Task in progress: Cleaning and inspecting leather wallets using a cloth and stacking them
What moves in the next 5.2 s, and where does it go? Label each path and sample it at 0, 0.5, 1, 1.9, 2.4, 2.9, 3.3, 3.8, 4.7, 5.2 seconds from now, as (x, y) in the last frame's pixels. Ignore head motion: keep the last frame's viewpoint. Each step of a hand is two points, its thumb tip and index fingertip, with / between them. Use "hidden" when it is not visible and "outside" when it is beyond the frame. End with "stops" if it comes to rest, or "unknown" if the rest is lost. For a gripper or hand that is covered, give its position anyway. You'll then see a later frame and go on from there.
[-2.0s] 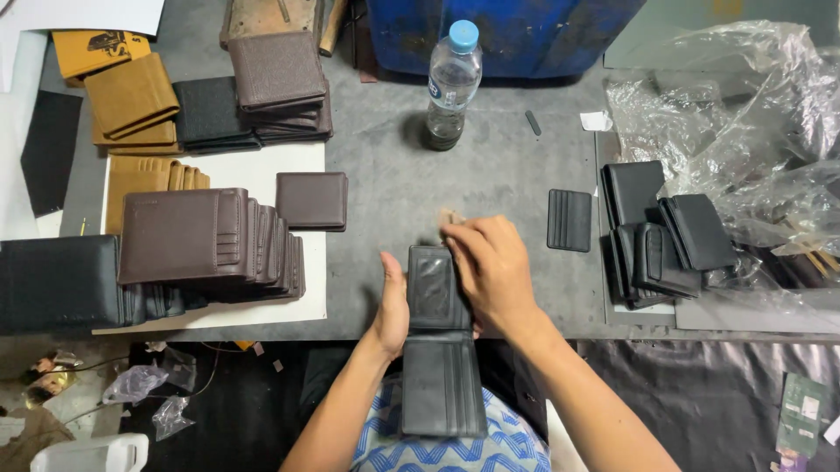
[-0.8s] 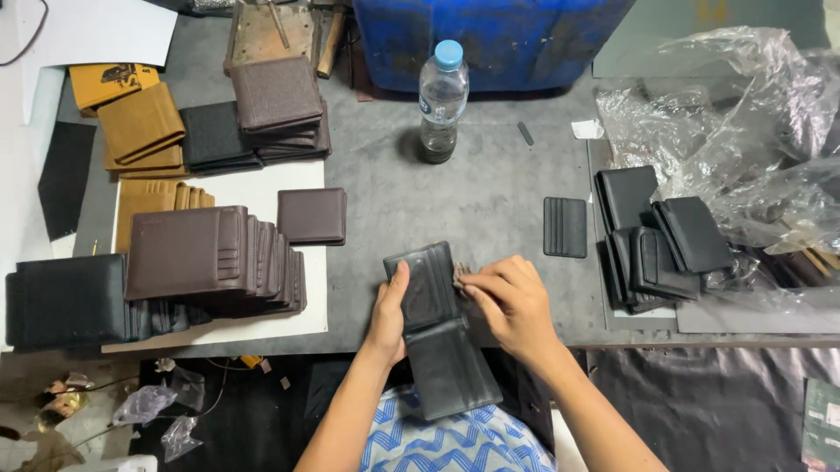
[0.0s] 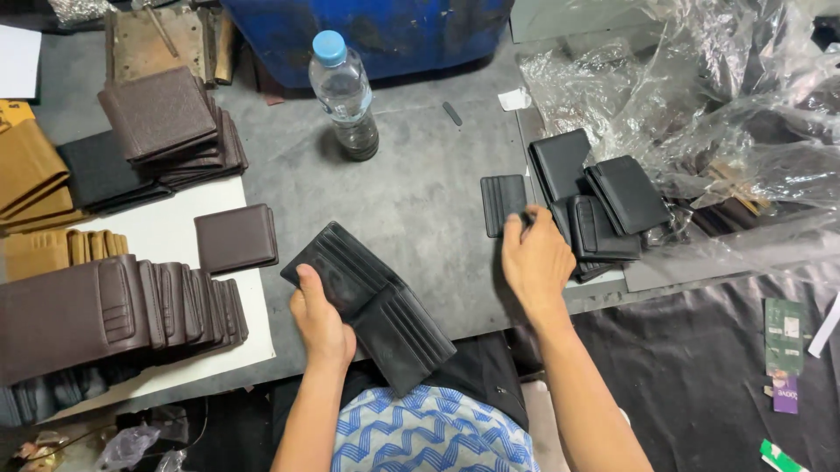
black leather bifold wallet: (371, 304) (322, 327) (423, 266) (380, 280) (374, 275) (382, 281) (386, 281) (402, 293) (369, 283) (379, 297)
slim black card holder: (504, 206) (484, 225) (428, 298) (435, 246) (413, 253) stops
small stained beige cloth: (436, 295) (444, 318) (453, 340) (479, 245) (427, 280) (413, 291) (409, 308) (429, 264) (376, 316) (385, 261)
left hand: (302, 267)/(332, 272) (310, 278)/(326, 258) (364, 278)/(372, 262) (375, 295)/(369, 264) (399, 288)/(357, 244) (408, 300)/(365, 245) (414, 310)/(374, 251) (426, 317)/(403, 256) (328, 281)/(397, 263) (340, 284)/(390, 270)
right hand: (515, 218)/(531, 213) (493, 235)/(502, 248) (453, 293)/(427, 298) (460, 249)/(473, 233) (412, 285)/(421, 257) (398, 287)/(395, 277) (411, 294)/(390, 291) (426, 255)/(407, 249) (386, 334)/(373, 311) (395, 288)/(374, 279)

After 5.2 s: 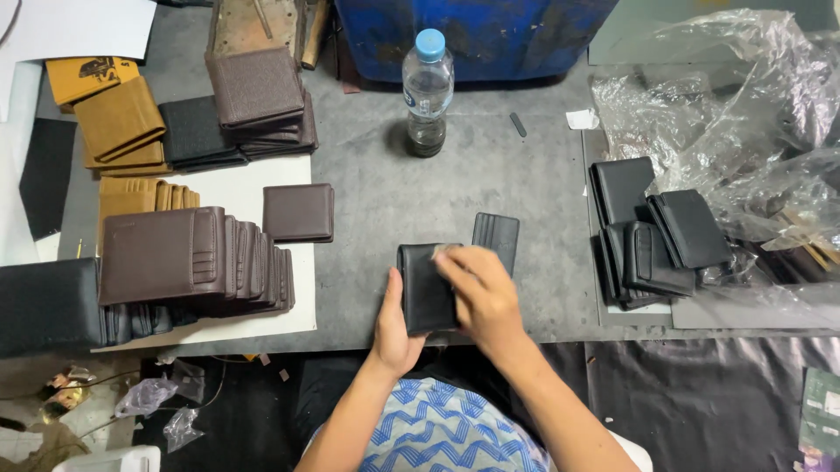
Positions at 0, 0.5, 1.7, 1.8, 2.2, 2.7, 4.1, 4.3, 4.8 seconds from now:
black leather bifold wallet: (428, 287) (420, 273) (415, 288) (408, 280) (416, 277) (411, 302) (401, 288) (393, 286) (376, 282)
slim black card holder: (496, 241) (496, 241) (496, 241) (496, 241) (496, 241) (496, 241) (494, 239) (492, 247) (448, 301)
small stained beige cloth: (446, 250) (399, 303) (454, 341) (450, 336) (431, 314) (405, 283) (553, 244) stops
left hand: (394, 268)/(441, 263) (372, 264)/(445, 271) (381, 292)/(390, 228) (357, 274)/(376, 221) (359, 259)/(415, 236) (375, 275)/(434, 249) (346, 262)/(392, 235) (338, 264)/(382, 235) (322, 269)/(360, 237)
right hand: (452, 278)/(433, 266) (414, 320)/(395, 310) (450, 294)/(441, 309) (464, 289)/(450, 302) (414, 330)/(403, 301) (406, 331)/(403, 276) (485, 267)/(507, 249) (502, 271)/(503, 274) (464, 318)/(466, 314)

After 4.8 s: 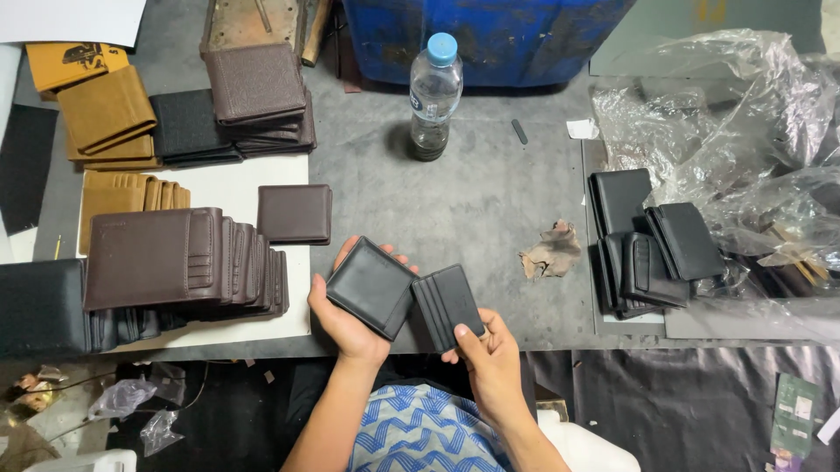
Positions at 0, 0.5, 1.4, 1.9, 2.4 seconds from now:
slim black card holder: (449, 308) (443, 318) (424, 341) (430, 334) (428, 330)
right hand: (461, 324)/(462, 319) (462, 326)/(453, 317) (445, 337)/(430, 326) (451, 323)/(439, 311) (449, 321)/(440, 309)

